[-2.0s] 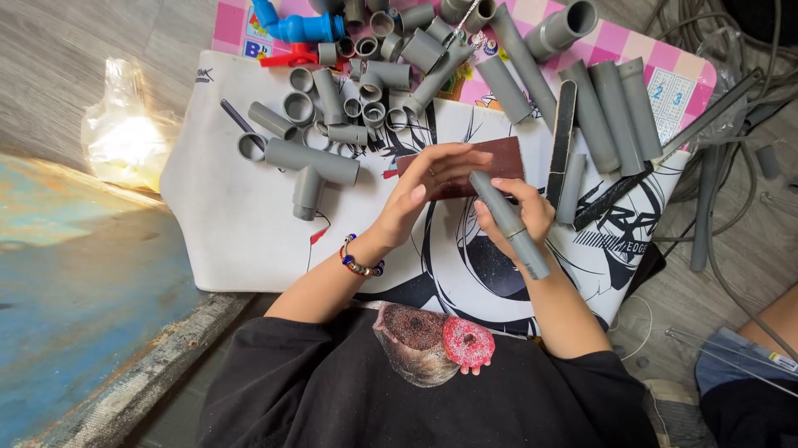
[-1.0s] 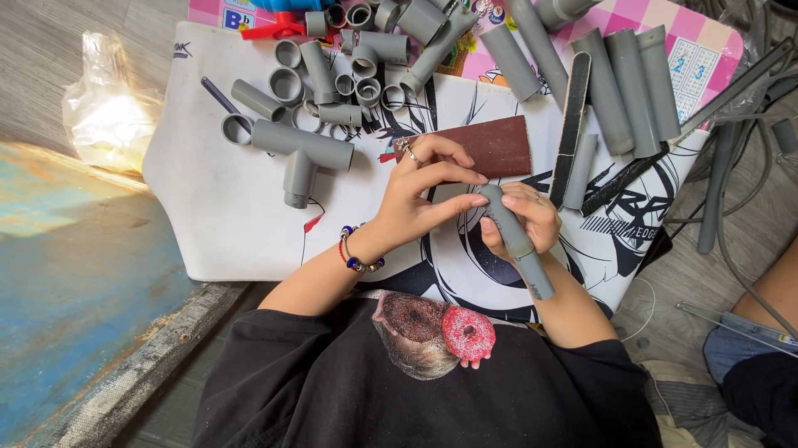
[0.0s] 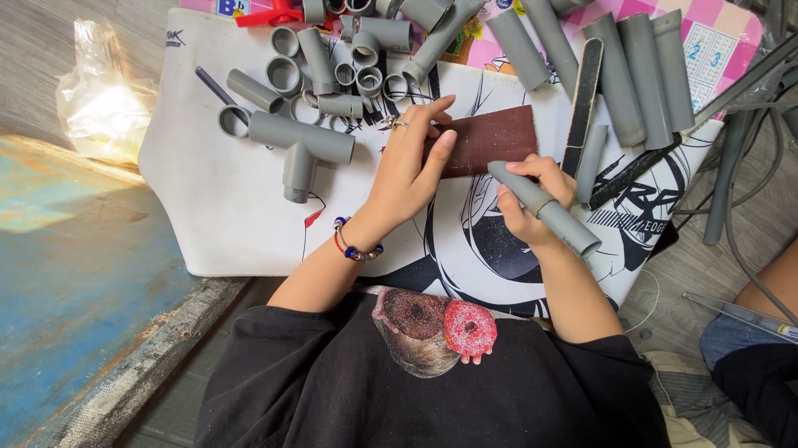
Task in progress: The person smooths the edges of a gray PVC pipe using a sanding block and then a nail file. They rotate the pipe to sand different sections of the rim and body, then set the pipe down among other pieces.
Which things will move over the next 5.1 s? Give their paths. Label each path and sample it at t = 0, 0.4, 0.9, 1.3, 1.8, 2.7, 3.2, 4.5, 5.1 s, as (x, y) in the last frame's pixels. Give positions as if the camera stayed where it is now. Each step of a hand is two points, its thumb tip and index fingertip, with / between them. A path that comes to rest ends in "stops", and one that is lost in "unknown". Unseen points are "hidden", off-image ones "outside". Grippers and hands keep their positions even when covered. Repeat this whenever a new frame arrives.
gray PVC pipe with socket end: (541, 207) (518, 206) (508, 202) (510, 196) (516, 193) (515, 248) (516, 245) (519, 242) (519, 239)
left hand: (450, 135)/(453, 97) (456, 136)/(459, 106) (454, 137)/(463, 120) (454, 138)/(461, 121) (457, 138)/(463, 121) (495, 213)/(503, 187) (494, 207)/(488, 184) (494, 202)/(475, 179) (495, 201)/(483, 183)
right hand: (500, 176)/(507, 172) (483, 178)/(484, 170) (471, 174)/(483, 177) (472, 169)/(484, 177) (475, 172)/(489, 182) (483, 229)/(509, 210) (484, 222)/(513, 204) (487, 217)/(514, 198) (487, 213)/(515, 193)

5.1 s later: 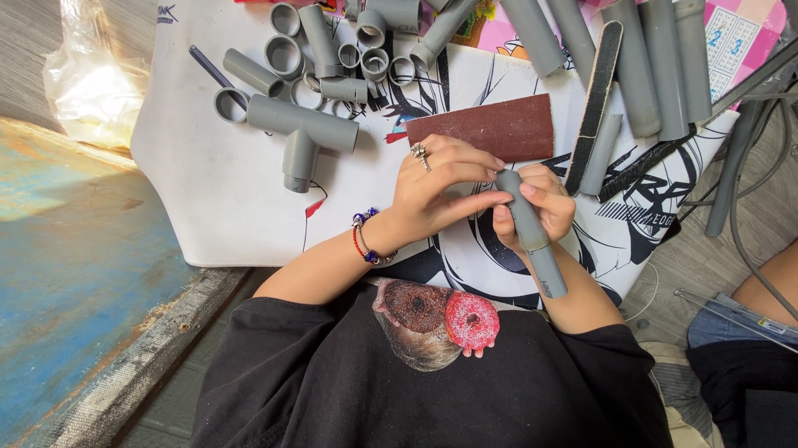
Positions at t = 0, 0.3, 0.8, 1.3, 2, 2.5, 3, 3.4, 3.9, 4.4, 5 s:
gray PVC pipe with socket end: (531, 233) (555, 216) (528, 189) (528, 189) (534, 190) (534, 190) (585, 188) (523, 199) (519, 201) (505, 206) (498, 210)
left hand: (508, 194)/(497, 175) (475, 156)/(475, 142) (450, 123)/(470, 110) (451, 122)/(471, 111) (453, 126)/(475, 115) (455, 125)/(476, 116) (475, 128)/(494, 119) (485, 92)/(494, 103) (480, 95)/(489, 103) (486, 101)/(491, 105) (488, 106)/(491, 112)
right hand: (497, 205)/(526, 184) (515, 180)/(529, 169) (492, 157)/(504, 166) (492, 158)/(501, 166) (492, 160)/(502, 174) (489, 163)/(499, 175) (544, 156)/(564, 142) (493, 166)/(502, 156) (489, 167)/(495, 164) (478, 172)/(493, 172) (472, 173)/(496, 178)

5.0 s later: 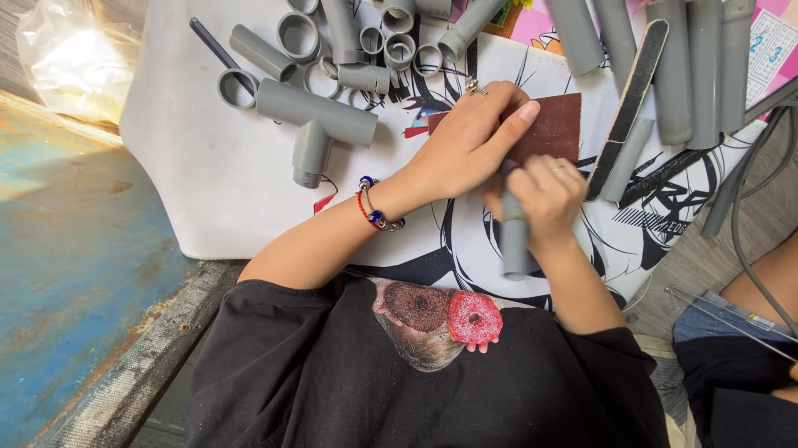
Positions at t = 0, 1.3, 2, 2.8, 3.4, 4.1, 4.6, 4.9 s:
gray PVC pipe with socket end: (514, 218) (575, 178) (580, 165) (611, 199) (633, 191) (600, 205) (584, 201) (559, 192)
left hand: (527, 115)/(523, 119) (528, 117)/(524, 117) (524, 115)/(521, 116) (530, 120)/(550, 120) (552, 171)/(579, 137) (557, 179)/(586, 130) (525, 121)/(554, 92) (527, 119)/(548, 94)
right hand: (489, 177)/(514, 185) (513, 164)/(526, 164) (520, 154)/(533, 161) (557, 176)/(590, 156) (606, 162)/(614, 148) (574, 164)/(610, 150) (529, 165)/(547, 169) (522, 158)/(532, 174)

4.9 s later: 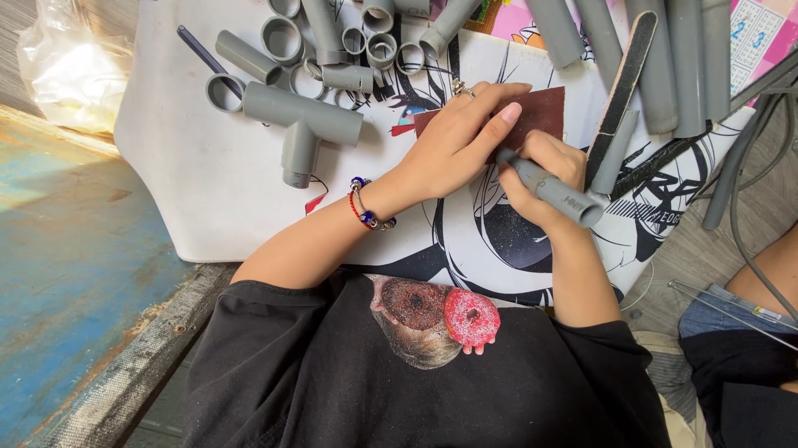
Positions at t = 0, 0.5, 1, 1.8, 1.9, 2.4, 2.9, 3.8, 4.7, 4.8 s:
gray PVC pipe with socket end: (549, 187) (551, 181) (556, 172) (556, 223) (539, 214) (530, 193) (523, 195) (510, 198) (511, 187) (511, 187)
left hand: (509, 115)/(531, 89) (509, 112)/(528, 92) (506, 118)/(521, 97) (547, 191)/(577, 149) (543, 181)/(566, 145) (537, 165)/(562, 135) (533, 165)/(564, 140) (525, 179)/(534, 155) (501, 109)/(494, 145) (493, 90)/(515, 56)
right hand: (511, 154)/(521, 169) (507, 149)/(518, 169) (503, 147)/(523, 154) (520, 177)/(571, 177) (562, 165)/(519, 155) (516, 193)/(552, 151) (514, 188)/(564, 139) (507, 186)/(542, 142) (515, 179)/(545, 134) (511, 179)/(543, 131)

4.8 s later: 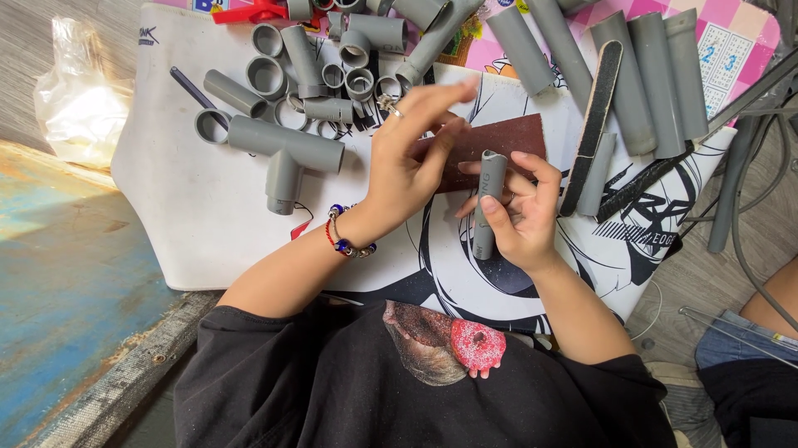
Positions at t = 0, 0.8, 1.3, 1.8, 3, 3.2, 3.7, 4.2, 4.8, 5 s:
gray PVC pipe with socket end: (489, 205) (482, 209) (490, 208) (476, 219) (495, 196) (486, 195) (496, 199) stops
left hand: (459, 116)/(473, 84) (497, 167)/(505, 161) (497, 169)/(516, 146) (447, 123)/(499, 157) (499, 172)/(500, 164) (438, 105)/(472, 86) (490, 176)/(517, 143) (502, 173)/(505, 146) (502, 164)/(502, 152) (499, 164)/(496, 153)
right hand: (488, 197)/(514, 151) (475, 209)/(511, 163) (492, 204)/(524, 157) (479, 217)/(503, 172) (475, 197)/(523, 164) (475, 207)/(510, 169) (499, 186)/(525, 149) (501, 189)/(524, 149) (493, 191)/(518, 151) (494, 192)/(518, 154)

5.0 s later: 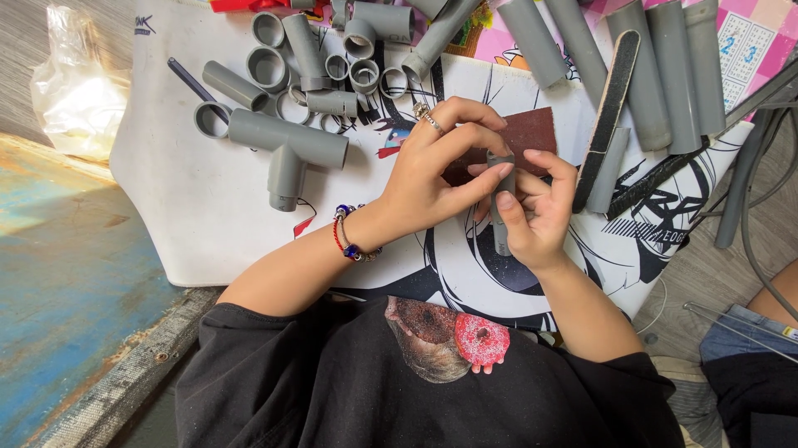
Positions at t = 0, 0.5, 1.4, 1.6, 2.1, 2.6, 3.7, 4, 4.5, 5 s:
gray PVC pipe with socket end: (503, 204) (502, 204) (500, 205) (500, 204) (502, 205) (500, 205) (484, 203) (482, 206) (481, 208) (501, 204)
left hand: (508, 163)/(505, 151) (509, 167)/(514, 156) (503, 163)/(505, 157) (498, 165)/(498, 162) (497, 158)/(502, 161) (495, 160)/(495, 162) (495, 161)/(498, 158) (494, 160)/(497, 160) (499, 166)/(490, 165) (496, 157)/(492, 170)
right hand: (501, 190)/(527, 151) (507, 192)/(530, 152) (502, 198)/(526, 158) (498, 196)/(527, 161) (509, 196)/(531, 152) (504, 197)/(527, 152) (586, 160)/(510, 134) (498, 194)/(496, 138) (490, 193)/(492, 143) (517, 185)/(510, 136)

